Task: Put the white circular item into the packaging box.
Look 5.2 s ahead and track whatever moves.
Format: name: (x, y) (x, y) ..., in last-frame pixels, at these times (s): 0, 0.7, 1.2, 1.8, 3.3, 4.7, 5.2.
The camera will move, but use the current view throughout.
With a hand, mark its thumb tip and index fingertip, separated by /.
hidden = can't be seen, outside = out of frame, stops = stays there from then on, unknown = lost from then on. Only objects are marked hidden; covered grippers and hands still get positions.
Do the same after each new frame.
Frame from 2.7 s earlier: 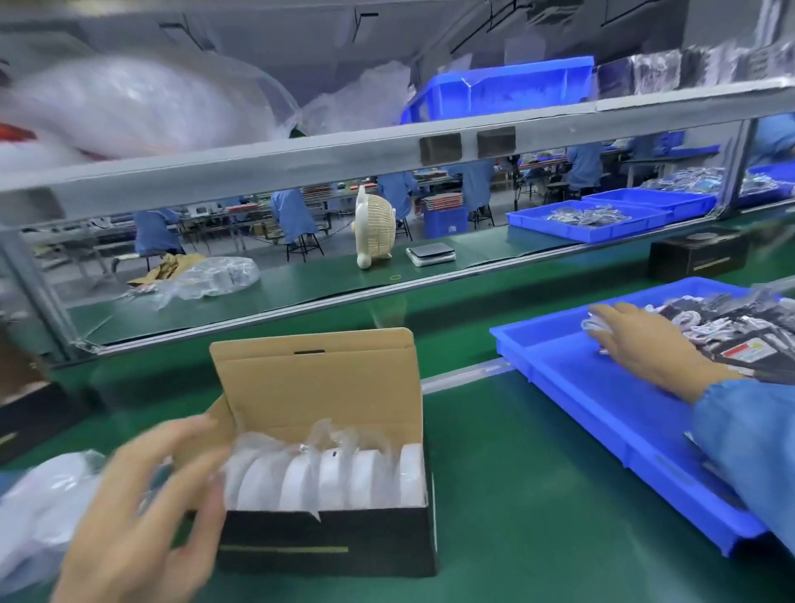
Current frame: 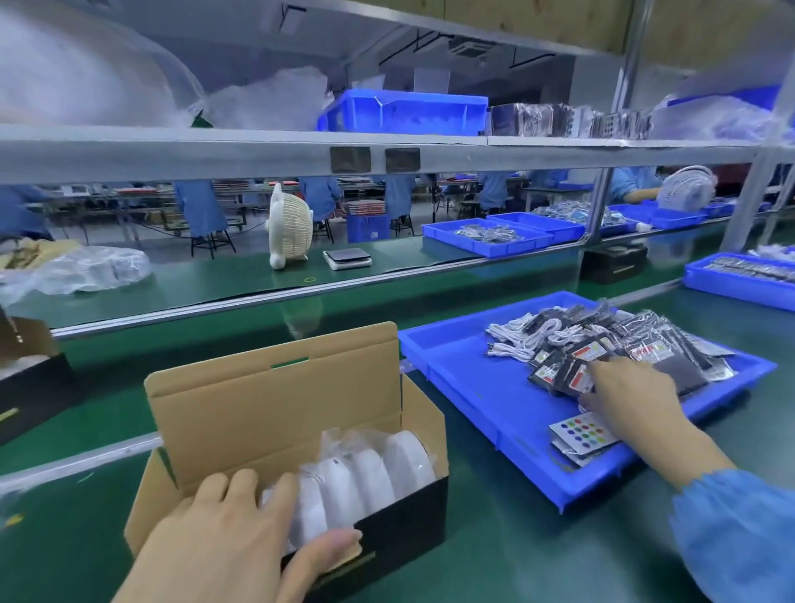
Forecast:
black cardboard packaging box: (298, 472) (286, 468) (261, 478) (250, 483) (194, 594) (262, 427) (407, 304)
black cardboard packaging box: (31, 379) (31, 379) (31, 379) (31, 379) (31, 379) (251, 327) (214, 369)
bagged remote control: (596, 377) (211, 494) hidden hidden hidden hidden hidden
bagged remote control: (583, 433) (583, 433) (587, 434) (292, 445) hidden hidden hidden
left hand: (344, 527)/(295, 529) (356, 542)/(322, 455) outside/(245, 509) outside/(262, 530) (178, 601)/(209, 546) (245, 375)/(240, 350) unknown
right hand: (584, 385)/(598, 375) (270, 483)/(270, 491) (602, 450)/(572, 417) (334, 399)/(314, 409) (359, 549)/(340, 500) (297, 429)/(312, 432) (521, 359)/(514, 341)

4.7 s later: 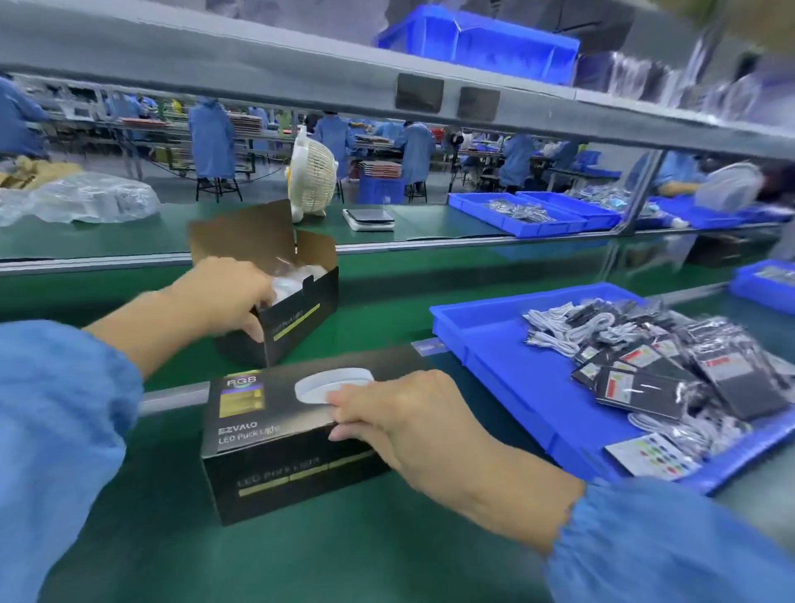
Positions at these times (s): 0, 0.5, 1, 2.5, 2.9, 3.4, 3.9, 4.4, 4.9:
black cardboard packaging box: (317, 429) (531, 291) stops
black cardboard packaging box: (273, 286) (238, 334) (147, 460) (176, 425) (195, 424) (248, 431) (234, 497) (298, 476) (298, 581)
bagged remote control: hidden hidden (618, 378) (226, 431) hidden hidden hidden hidden hidden
coiled white cable: hidden hidden hidden hidden hidden (535, 329) (172, 481) hidden hidden
right hand: (333, 417)/(347, 419) (571, 355)/(563, 334) (631, 385)/(640, 392) (283, 395)/(271, 396) (291, 363)/(253, 363) (551, 329)/(532, 322) (180, 485)/(173, 458) (430, 286)/(415, 263) (390, 469)/(374, 450)

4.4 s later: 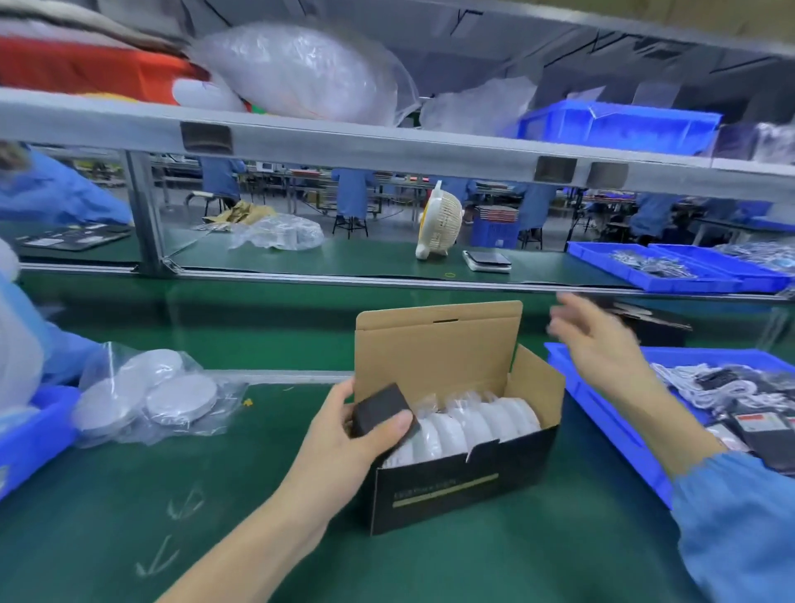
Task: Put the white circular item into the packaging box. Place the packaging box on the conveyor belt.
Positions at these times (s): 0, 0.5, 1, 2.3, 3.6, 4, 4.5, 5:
black cardboard packaging box: (453, 423) (460, 468) (453, 461) (431, 467) (518, 306) stops
blue plastic tray of accessories: (696, 416) (696, 416) (696, 416) (696, 416) hidden hidden (764, 491) (716, 435)
left hand: (416, 416)/(388, 379) (380, 445)/(385, 425) (380, 464)/(401, 444) (393, 477)/(403, 457) (423, 456)/(417, 413) unknown
right hand: (551, 320)/(540, 301) (507, 450)/(495, 434) (541, 500)/(517, 469) (450, 486)/(431, 451) unknown

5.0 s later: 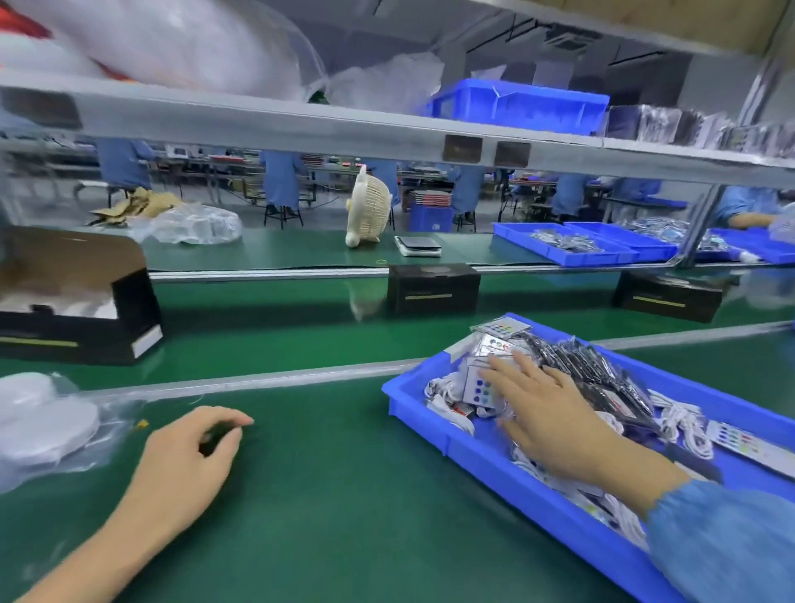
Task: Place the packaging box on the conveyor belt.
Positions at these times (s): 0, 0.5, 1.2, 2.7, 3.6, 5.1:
black cardboard packaging box: (77, 298) (77, 298) (202, 298) (336, 420) (324, 391) (345, 410)
bagged remote control: hidden hidden (569, 382) (316, 420) (334, 420) (334, 420)
bagged remote control: hidden hidden hidden (335, 365) (367, 387) (367, 387)
left hand: (243, 435)/(263, 432) (208, 397)/(214, 354) (236, 333)/(248, 326) (411, 550)/(391, 534) (292, 546)/(281, 423) (318, 425)/(305, 388)
right hand: (498, 412)/(479, 367) (503, 407)/(474, 394) (480, 417)/(468, 385) (376, 351)/(355, 349) (536, 361)/(531, 353) (441, 393)/(435, 357)

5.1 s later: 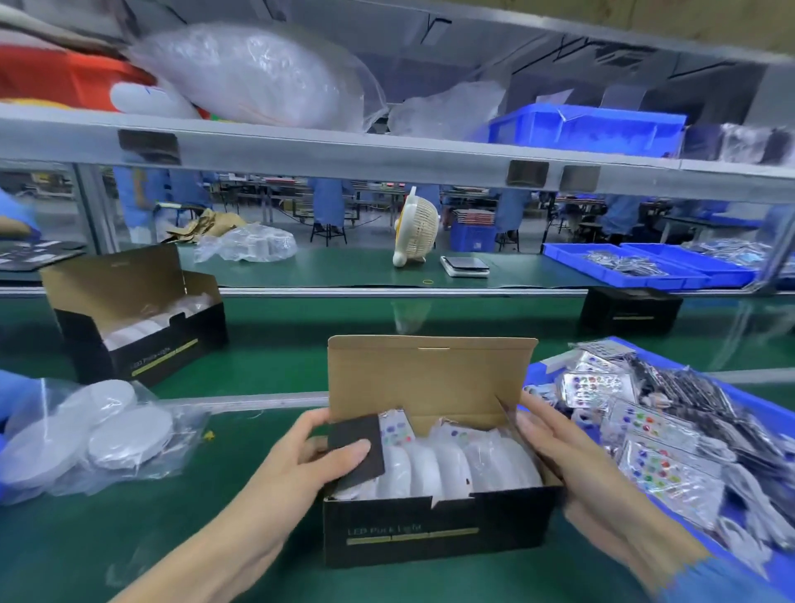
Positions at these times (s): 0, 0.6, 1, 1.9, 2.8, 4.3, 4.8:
black cardboard packaging box: (437, 454) (459, 497) (454, 512) (438, 493) (412, 481) (473, 494) (454, 498)
bagged remote control: (393, 429) (393, 429) (393, 429) (393, 429) (355, 454) hidden hidden
left hand: (382, 454)/(365, 413) (375, 472)/(373, 416) (399, 450)/(389, 441) (357, 425)/(346, 451) (353, 409)/(361, 413) (417, 525)/(433, 498) unknown
right hand: (507, 428)/(498, 388) (559, 418)/(511, 402) (540, 434)/(505, 417) (435, 462)/(441, 478) (379, 426)/(360, 431) (543, 527)/(513, 467) unknown

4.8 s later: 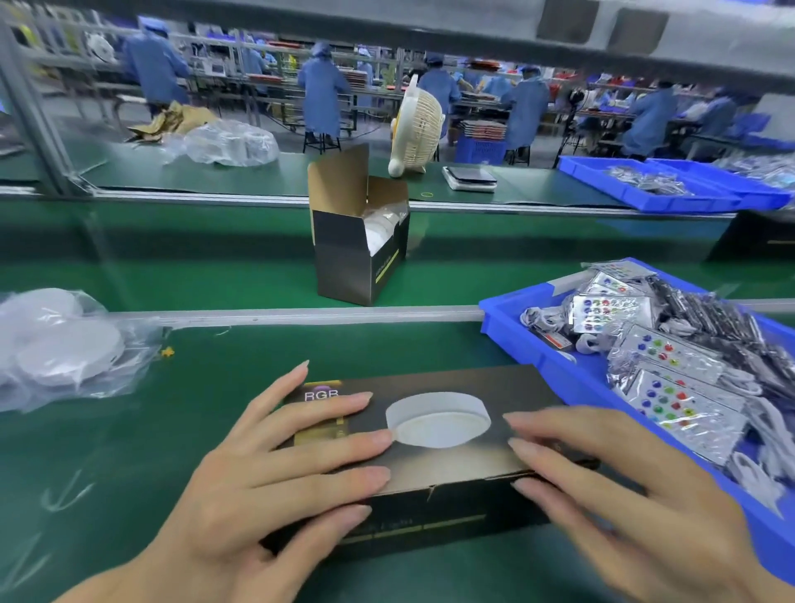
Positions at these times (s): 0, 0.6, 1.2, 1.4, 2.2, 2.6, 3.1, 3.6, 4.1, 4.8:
black cardboard packaging box: (424, 458) (404, 451) (295, 295) (274, 220) (433, 189) stops
black cardboard packaging box: (359, 230) (359, 230) (359, 230) (359, 230) (389, 283) (358, 286) (351, 332) (347, 315) (340, 317) (350, 320)
bagged remote control: (609, 313) (609, 313) (609, 313) (609, 313) (616, 303) (484, 200) (305, 330) hidden hidden hidden
bagged remote control: hidden hidden hidden hidden hidden (488, 196) (333, 244) (381, 311) hidden hidden

